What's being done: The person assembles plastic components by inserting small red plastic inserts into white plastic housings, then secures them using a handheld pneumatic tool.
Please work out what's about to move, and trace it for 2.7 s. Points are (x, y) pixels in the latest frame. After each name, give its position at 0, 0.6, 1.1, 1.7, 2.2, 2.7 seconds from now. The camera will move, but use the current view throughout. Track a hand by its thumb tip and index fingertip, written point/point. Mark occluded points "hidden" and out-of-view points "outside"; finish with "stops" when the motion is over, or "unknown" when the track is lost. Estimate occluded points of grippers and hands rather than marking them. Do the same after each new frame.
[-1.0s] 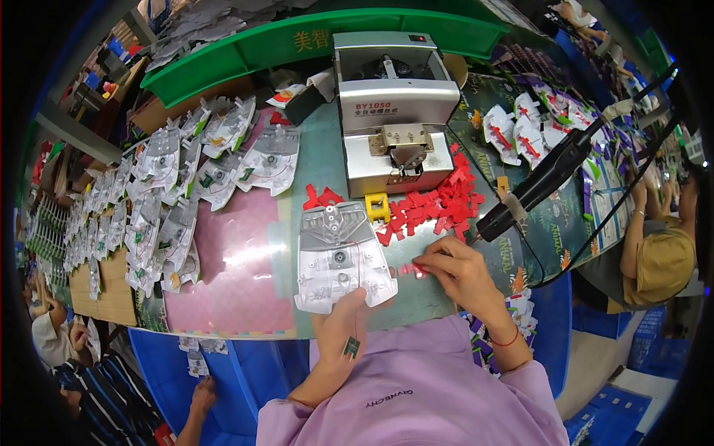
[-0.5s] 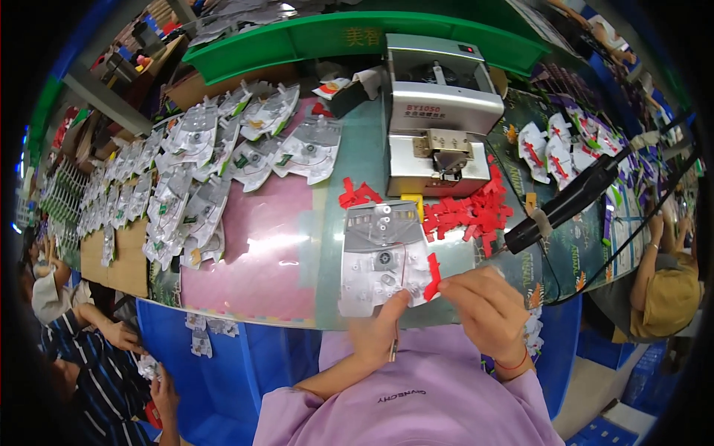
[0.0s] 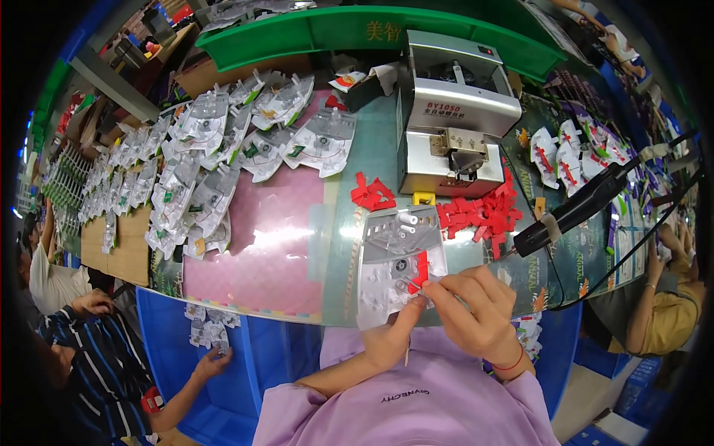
white and gray plastic housing: (400, 264) (396, 269) (364, 295) (401, 338) (407, 343) (399, 329)
long red plastic insert: (421, 273) (410, 277) (375, 310) (394, 349) (401, 355) (391, 343)
small red plastic insert: hidden hidden hidden (360, 206) (375, 245) (386, 262)
small red plastic insert: hidden hidden hidden (366, 199) (379, 232) (375, 239)
left hand: (417, 302)/(409, 282) (404, 303)/(402, 288) (352, 311)/(341, 278) (383, 344)/(389, 320) (390, 351)/(401, 327) (383, 334)/(387, 294)
right hand: (443, 310)/(436, 283) (429, 315)/(417, 292) (425, 300)/(413, 285) (386, 225)/(368, 210) (397, 241)/(396, 230) (408, 264)/(403, 259)

